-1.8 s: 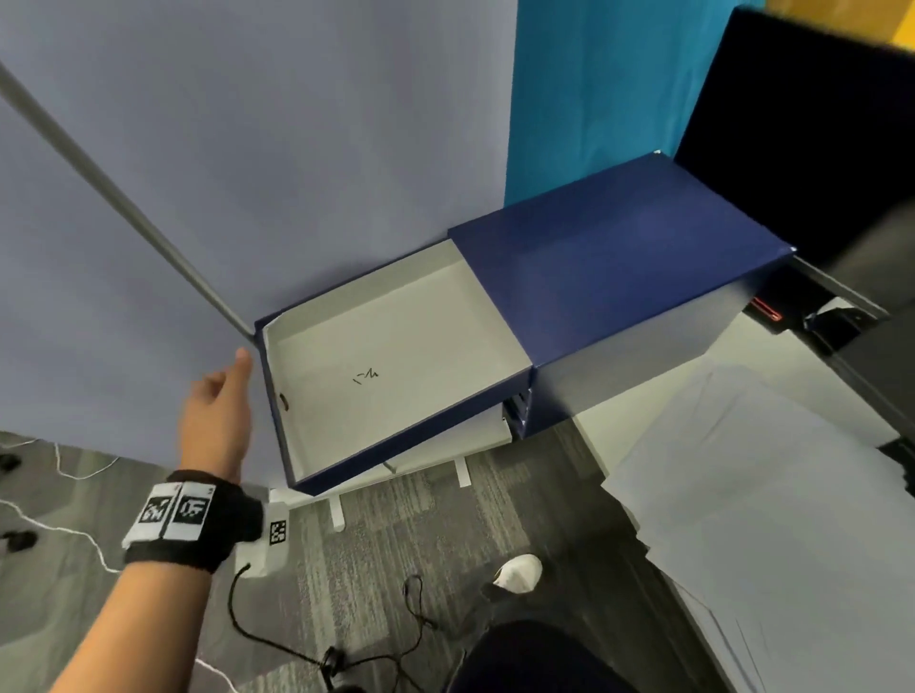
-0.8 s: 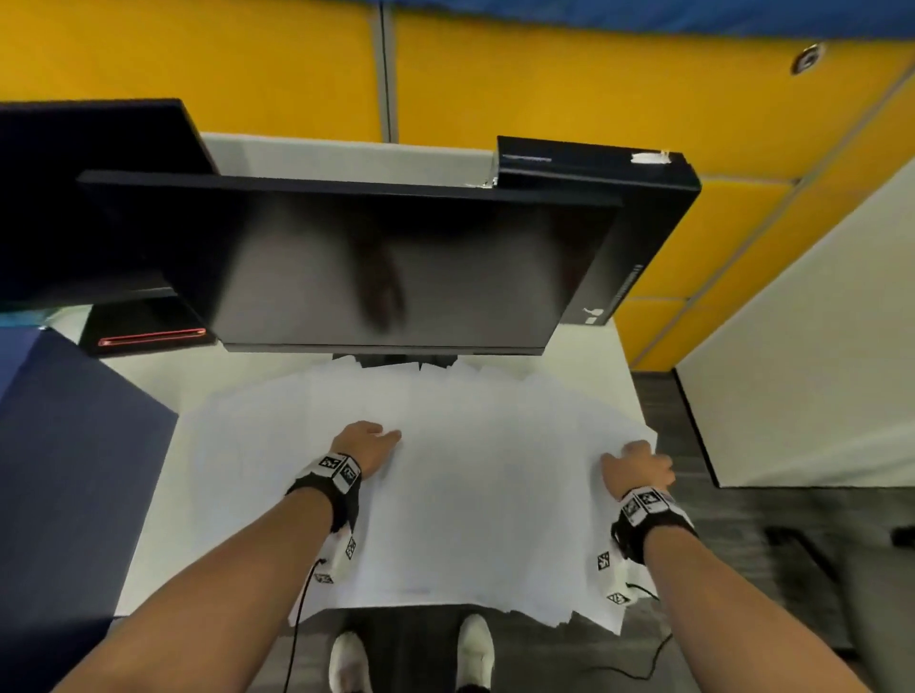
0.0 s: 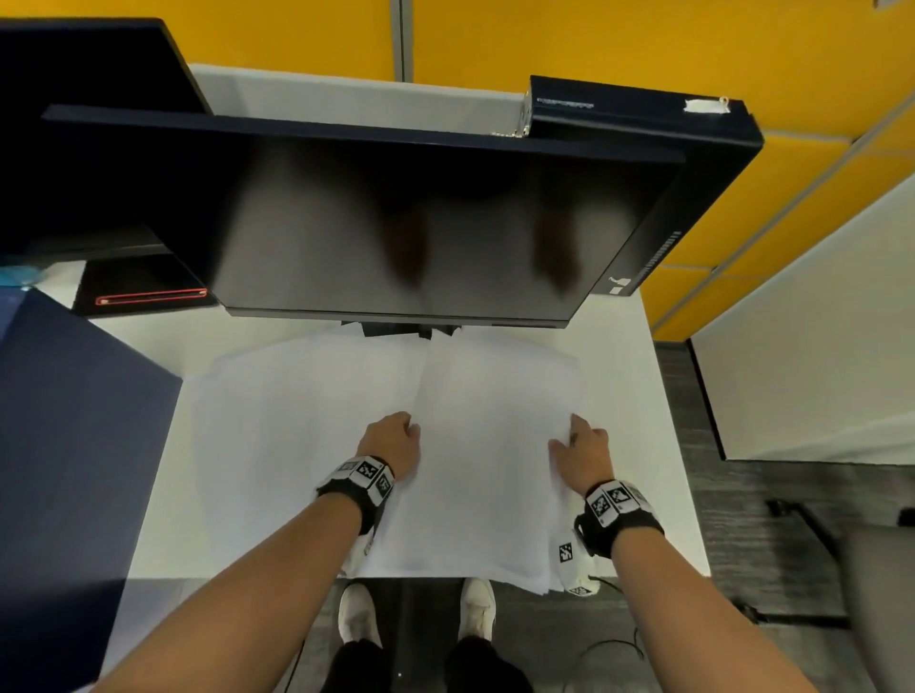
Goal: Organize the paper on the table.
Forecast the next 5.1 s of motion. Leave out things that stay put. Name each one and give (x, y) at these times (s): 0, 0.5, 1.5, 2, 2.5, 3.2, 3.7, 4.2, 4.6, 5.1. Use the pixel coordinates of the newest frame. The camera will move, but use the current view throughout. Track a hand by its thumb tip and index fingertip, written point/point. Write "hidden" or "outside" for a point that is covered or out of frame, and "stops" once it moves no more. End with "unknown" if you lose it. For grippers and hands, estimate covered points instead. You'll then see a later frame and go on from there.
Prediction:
stack of white paper sheets: (429, 454) (399, 461) (400, 455) (410, 454) (394, 458) (391, 462) (404, 464) (360, 439) (406, 457) (400, 466)
left hand: (413, 422)/(408, 441) (401, 485)/(387, 478) (383, 407)/(370, 426) (382, 393)/(381, 396) (386, 456)/(371, 462) (270, 430)/(223, 433) (335, 426)/(306, 417) (231, 414)/(213, 400) (356, 435)/(342, 429) (332, 423)/(311, 423)
right hand: (553, 441)/(572, 422) (541, 505)/(561, 479) (523, 404)/(528, 416) (532, 389)/(528, 401) (526, 437)/(544, 428) (551, 424)/(569, 425) (521, 425)/(548, 417) (450, 415)/(490, 385) (467, 442)/(476, 452) (536, 427)/(574, 432)

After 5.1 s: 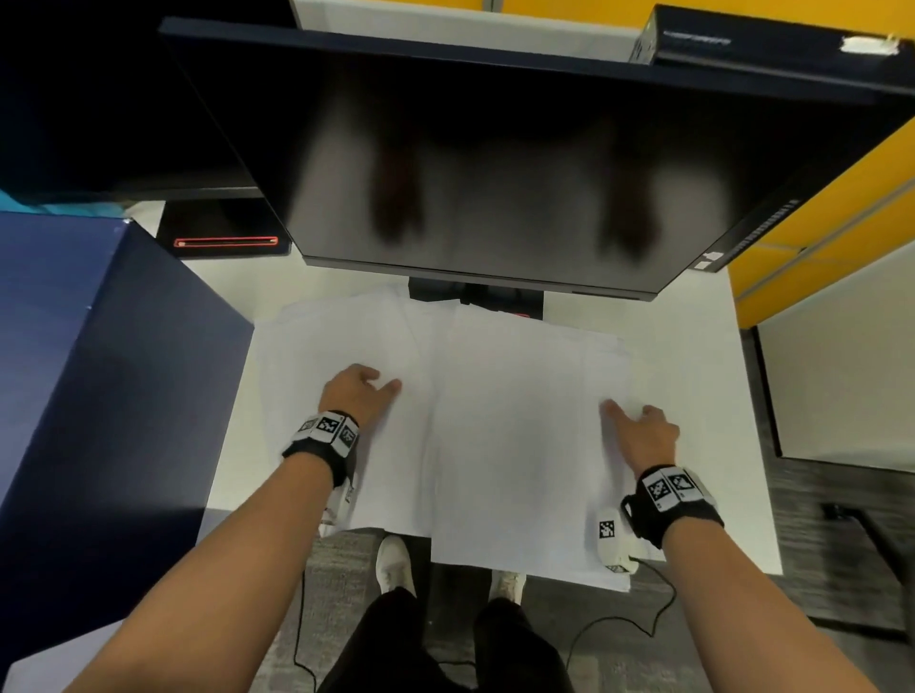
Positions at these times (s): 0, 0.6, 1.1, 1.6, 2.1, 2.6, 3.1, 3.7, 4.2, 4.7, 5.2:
stack of white paper sheets: (465, 429) (463, 436) (450, 433) (465, 443) (463, 449) (467, 451) (454, 451) (458, 451) (463, 447) (466, 445) (473, 445)
left hand: (400, 380)/(378, 378) (435, 447)/(420, 466) (339, 385)/(287, 384) (387, 416)/(359, 411) (405, 456)/(379, 463) (406, 477)/(397, 489) (352, 385)/(330, 390) (392, 369)/(392, 384) (410, 356)/(406, 365) (387, 427)/(389, 450) (395, 458)/(395, 461)
right hand: (607, 403)/(646, 412) (558, 448)/(583, 440) (561, 398)/(590, 392) (556, 425)/(583, 410) (542, 449)/(571, 440) (551, 475)/(561, 488) (529, 386)/(552, 381) (512, 380)/(516, 383) (536, 377)/(531, 379) (529, 443)/(544, 424) (546, 472)/(545, 460)

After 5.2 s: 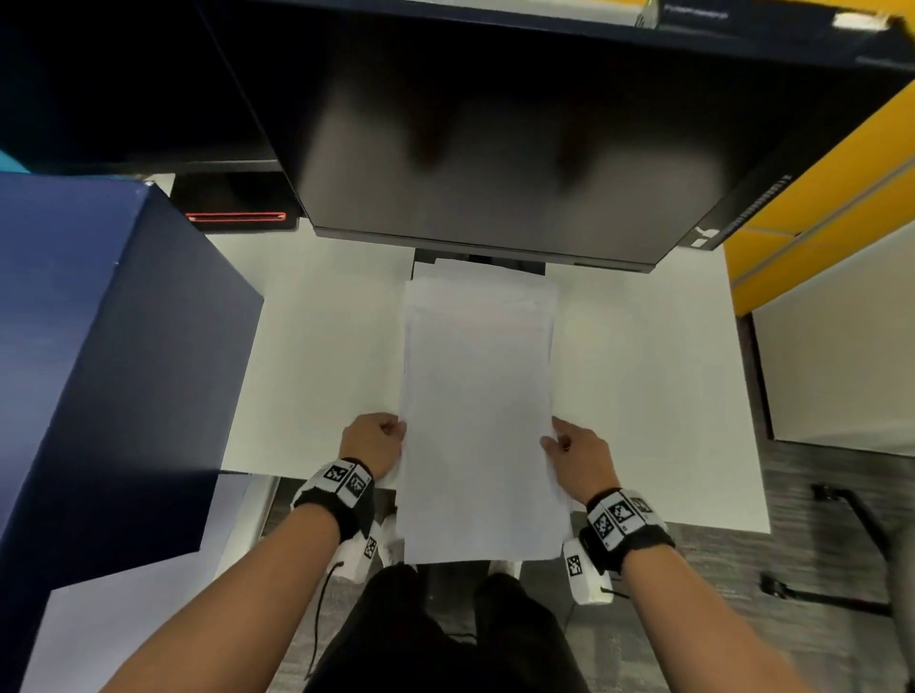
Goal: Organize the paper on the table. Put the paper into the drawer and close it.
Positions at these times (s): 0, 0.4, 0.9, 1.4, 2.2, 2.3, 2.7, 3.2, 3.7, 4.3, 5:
stack of white paper sheets: (478, 412) (477, 420) (475, 414) (476, 415) (522, 308) (525, 296) (514, 321) (525, 306) (531, 316) (530, 289) (533, 328)
left hand: (403, 422)/(403, 426) (389, 451)/(392, 472) (450, 361)/(413, 351) (432, 388)/(422, 382) (458, 315)/(447, 304) (458, 299)/(443, 298) (453, 321)/(435, 295) (461, 305)/(441, 282) (463, 218)/(446, 236) (474, 283)/(459, 269) (485, 315)/(461, 288)
right hand: (547, 436)/(546, 426) (555, 465)/(556, 484) (505, 376)/(546, 358) (515, 388)/(521, 364) (568, 327)/(591, 292) (575, 312)/(598, 279) (564, 328)/(583, 301) (572, 325)/(599, 298) (627, 225)/(660, 224) (580, 298)/(594, 275) (585, 326)/(607, 297)

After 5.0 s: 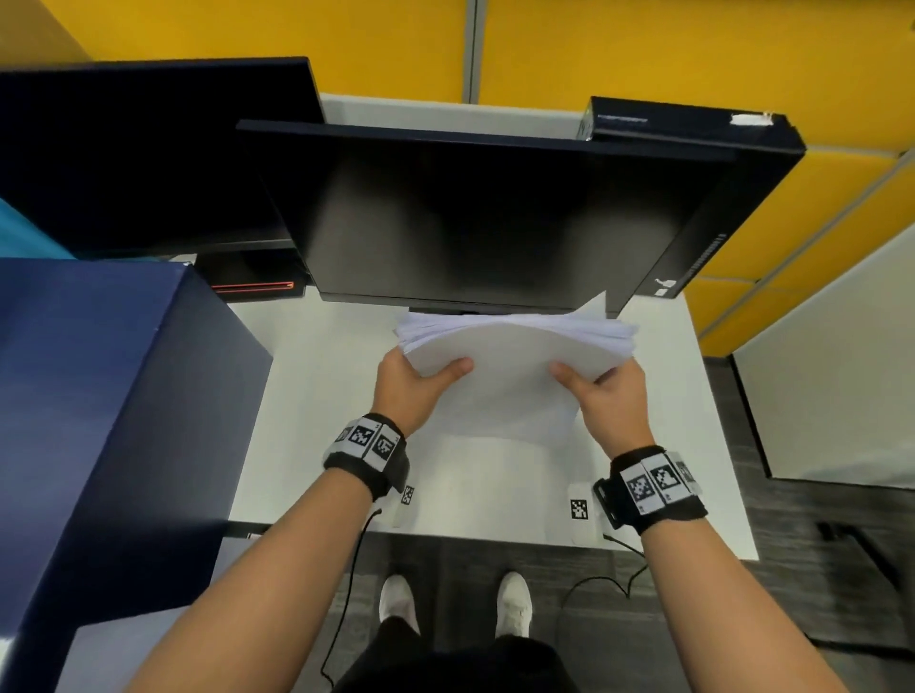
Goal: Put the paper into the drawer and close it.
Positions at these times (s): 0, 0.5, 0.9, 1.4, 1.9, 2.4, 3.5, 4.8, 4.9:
stack of white paper sheets: (510, 369) (524, 370) (523, 360) (507, 361) (512, 329) (507, 358) (503, 372) stops
left hand: (468, 359)/(448, 338) (461, 292)/(455, 313) (487, 314)/(469, 297) (463, 331)/(411, 257) (426, 344)/(413, 332) (425, 362)/(409, 347) (424, 353)/(408, 335) (422, 360)/(410, 343) (428, 359)/(409, 347)
right hand: (554, 364)/(570, 339) (591, 300)/(615, 305) (607, 292)/(614, 296) (569, 337)/(563, 326) (600, 347)/(610, 330) (589, 376)/(599, 363) (622, 350)/(608, 365) (618, 341)/(607, 371) (618, 338)/(603, 366)

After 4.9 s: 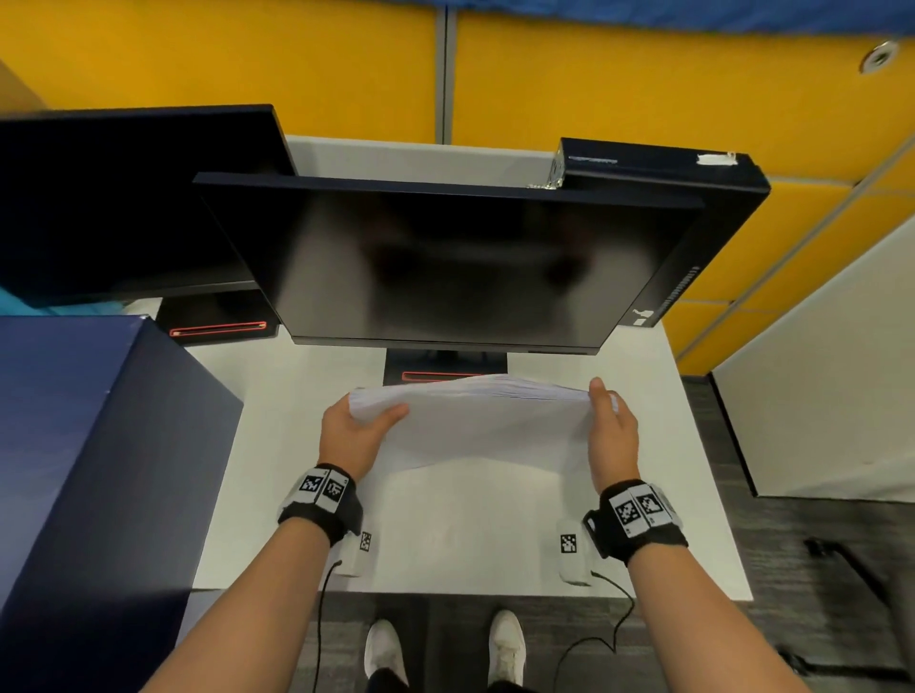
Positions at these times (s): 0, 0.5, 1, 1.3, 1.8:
stack of white paper sheets: (479, 417) (488, 398) (490, 416) (491, 402) (488, 380)
left hand: (405, 407)/(384, 394) (453, 363)/(437, 298) (440, 431)/(427, 428) (429, 433)/(426, 431) (416, 421)/(415, 415)
right hand: (599, 381)/(585, 409) (520, 391)/(528, 390) (530, 416)/(545, 392) (527, 407)/(534, 387) (574, 435)/(559, 436)

